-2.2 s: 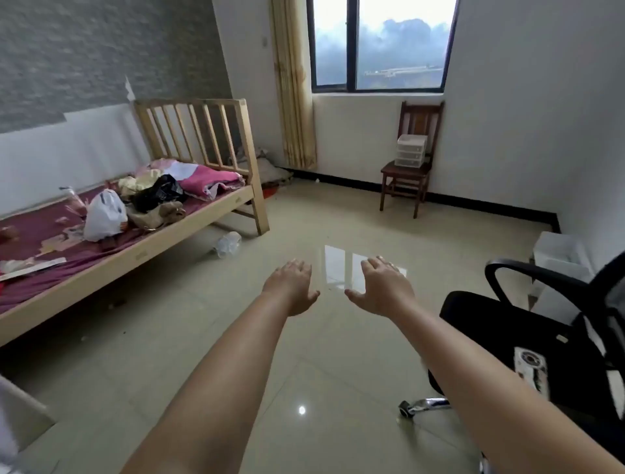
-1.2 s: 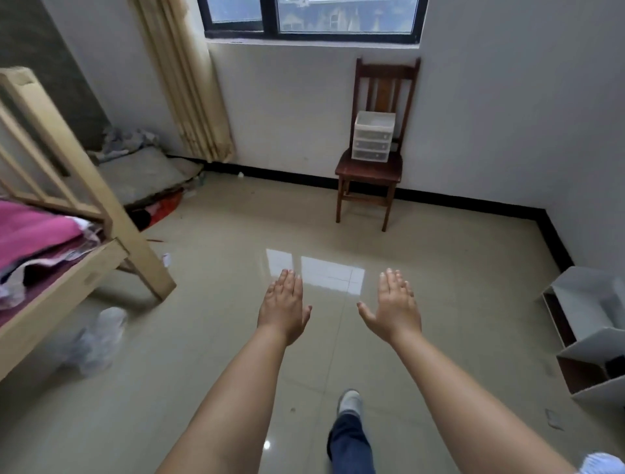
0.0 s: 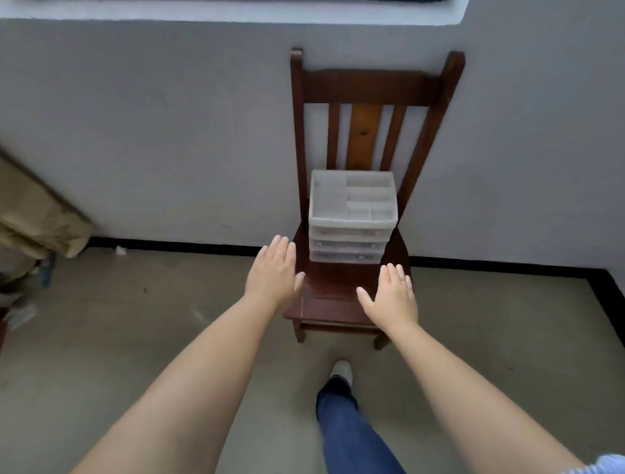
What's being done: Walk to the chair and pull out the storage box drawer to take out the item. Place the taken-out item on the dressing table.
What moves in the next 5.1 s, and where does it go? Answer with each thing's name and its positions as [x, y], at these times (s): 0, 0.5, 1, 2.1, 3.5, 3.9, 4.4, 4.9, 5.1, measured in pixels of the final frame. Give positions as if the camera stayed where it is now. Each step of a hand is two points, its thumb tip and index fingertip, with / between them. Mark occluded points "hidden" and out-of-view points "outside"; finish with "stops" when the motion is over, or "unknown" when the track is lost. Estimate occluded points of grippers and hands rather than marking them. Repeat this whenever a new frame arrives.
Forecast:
clear plastic storage box drawer: [346, 256] [347, 251] [354, 265] [352, 260] [346, 230] [318, 243] hidden hidden hidden
gray fabric scrunchie: hidden hidden [351, 244] [389, 249] hidden [215, 298] hidden hidden hidden
yellow hair tie: hidden hidden hidden [361, 262] [299, 249] [185, 324] hidden hidden hidden
left hand: [303, 268]/[290, 236] [322, 213]/[321, 198] [321, 224]/[321, 215] [349, 259]/[354, 255] [299, 248]/[298, 242] [172, 322]/[176, 325] unknown
right hand: [360, 287]/[386, 262] [358, 233]/[356, 232] [350, 263]/[353, 258] [392, 255]/[388, 256] [354, 246]/[349, 244] [223, 294]/[215, 301] unknown

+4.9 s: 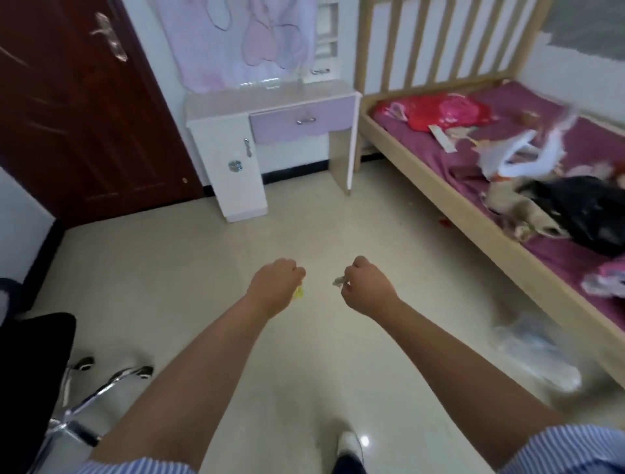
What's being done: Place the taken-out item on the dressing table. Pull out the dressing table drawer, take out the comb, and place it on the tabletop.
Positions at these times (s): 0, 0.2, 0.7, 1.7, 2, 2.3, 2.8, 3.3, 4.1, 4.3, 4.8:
gray fabric scrunchie: [340, 281] [294, 216] [254, 104] [247, 96] stops
yellow hair tie: [298, 291] hidden hidden [223, 105] stops
purple-fronted dressing table drawer: [304, 120] [304, 120] [304, 120] [304, 120] [304, 120] [304, 120] [312, 132] [315, 135] [323, 154] [323, 163] [323, 163]
teal tail comb: hidden hidden hidden hidden hidden hidden hidden [304, 124] [304, 124] [304, 124] [296, 136]
left hand: [291, 280]/[292, 275] [261, 211]/[254, 215] [220, 108]/[216, 112] [222, 108]/[221, 106] [227, 102]/[227, 106] [256, 110]/[255, 117] [269, 130]/[266, 118] [273, 136]/[273, 129] [275, 138]/[276, 133] [281, 130]/[276, 134] [279, 136]/[279, 137]
right hand: [350, 283]/[348, 278] [295, 213]/[298, 212] [255, 96]/[258, 100] [244, 101]/[245, 97] [251, 103]/[251, 98] [275, 111]/[274, 108] [305, 132]/[307, 128] [312, 129]/[308, 126] [312, 130]/[312, 125] [297, 124]/[301, 127] [299, 133]/[299, 137]

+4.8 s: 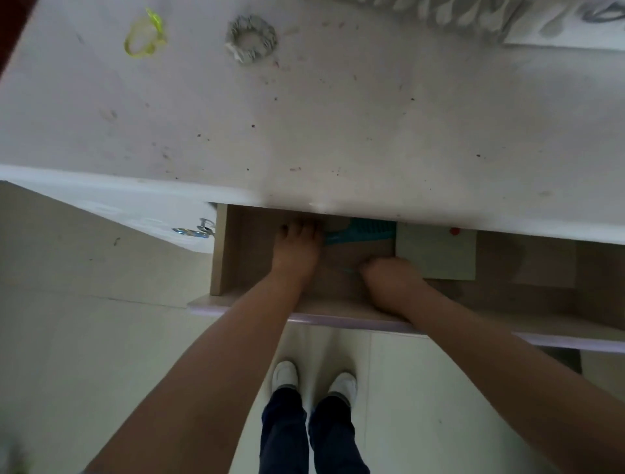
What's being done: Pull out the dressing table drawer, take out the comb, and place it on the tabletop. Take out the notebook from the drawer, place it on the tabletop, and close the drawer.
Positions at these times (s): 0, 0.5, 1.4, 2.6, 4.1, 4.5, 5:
teal wide-tooth comb: [350, 232] [325, 265] outside [32, 86] stops
teal tail comb: [359, 271] [409, 302] [62, 88] [99, 75] stops
light green notebook: [436, 251] [436, 251] [436, 251] [430, 264] [381, 180] [329, 100] [329, 99]
left hand: [306, 253]/[310, 239] [294, 292]/[279, 270] outside [367, 268]/[368, 267] [326, 196]/[317, 199] [283, 166]/[269, 131] [295, 351]/[277, 277]
right hand: [371, 274]/[367, 274] [400, 305]/[410, 309] [107, 164]/[77, 131] [442, 275]/[464, 273] [410, 193]/[421, 194] [354, 168]/[384, 142] [408, 354]/[426, 265]

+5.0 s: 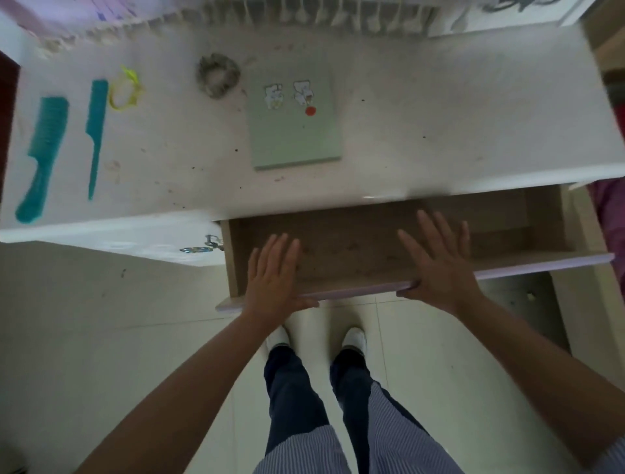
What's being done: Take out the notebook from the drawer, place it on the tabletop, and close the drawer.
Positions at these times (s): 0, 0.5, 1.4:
purple-fronted dressing table drawer: [400, 256] [401, 246] [389, 222]
left hand: [310, 324]/[283, 269] [344, 256]/[307, 233] [325, 210]/[307, 195]
right hand: [399, 307]/[399, 234] [402, 279]/[414, 208] [399, 229]/[413, 183]

